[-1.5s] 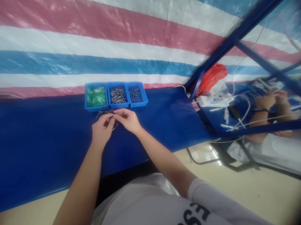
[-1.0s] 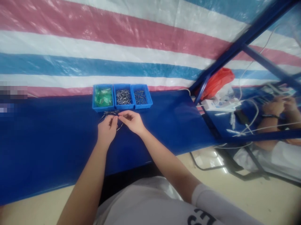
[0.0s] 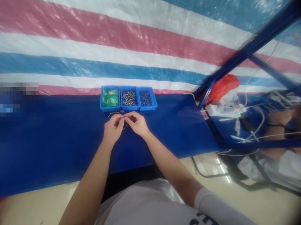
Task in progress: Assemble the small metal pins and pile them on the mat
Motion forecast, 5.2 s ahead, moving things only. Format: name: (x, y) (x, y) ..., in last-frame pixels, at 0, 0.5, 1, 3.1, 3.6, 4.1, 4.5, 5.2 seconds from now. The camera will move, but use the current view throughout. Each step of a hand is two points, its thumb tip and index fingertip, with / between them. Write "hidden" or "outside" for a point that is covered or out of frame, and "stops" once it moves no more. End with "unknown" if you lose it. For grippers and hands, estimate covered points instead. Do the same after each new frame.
small metal pin: (123, 117) (125, 117) (130, 111) hidden hidden hidden hidden hidden
right hand: (125, 118)/(124, 116) (125, 117)/(125, 117) (131, 111)/(130, 110) unknown

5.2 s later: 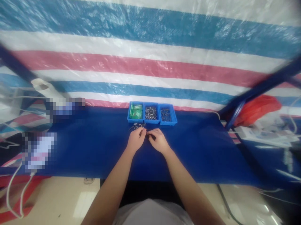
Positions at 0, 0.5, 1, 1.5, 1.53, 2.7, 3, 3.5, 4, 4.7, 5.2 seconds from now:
right hand: (149, 136)/(145, 135) (149, 139)/(146, 138) (147, 139)/(146, 140) (150, 132)/(149, 132) stops

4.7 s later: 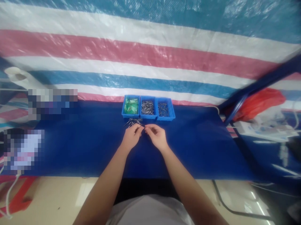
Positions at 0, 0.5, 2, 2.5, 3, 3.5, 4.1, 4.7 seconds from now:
small metal pin: (144, 128) (145, 127) (146, 127) (146, 127) (146, 128) (146, 128) (145, 129) (154, 123)
right hand: (146, 127)/(145, 126) (146, 127)/(145, 126) (147, 126)/(148, 127) (149, 125)/(147, 132) (148, 126)/(146, 132) (148, 126)/(147, 135) (148, 125)/(148, 134) (157, 121)/(157, 121)

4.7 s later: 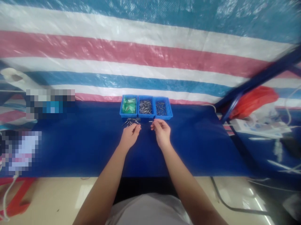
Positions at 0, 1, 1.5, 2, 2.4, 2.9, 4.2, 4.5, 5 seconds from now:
right hand: (154, 120)/(155, 120) (144, 128)/(140, 128) (143, 128)/(139, 129) (142, 128)/(139, 128) (143, 128)/(140, 128) (143, 127)/(139, 128) (141, 129)/(139, 130) (140, 131)/(137, 130) (138, 131)/(135, 129)

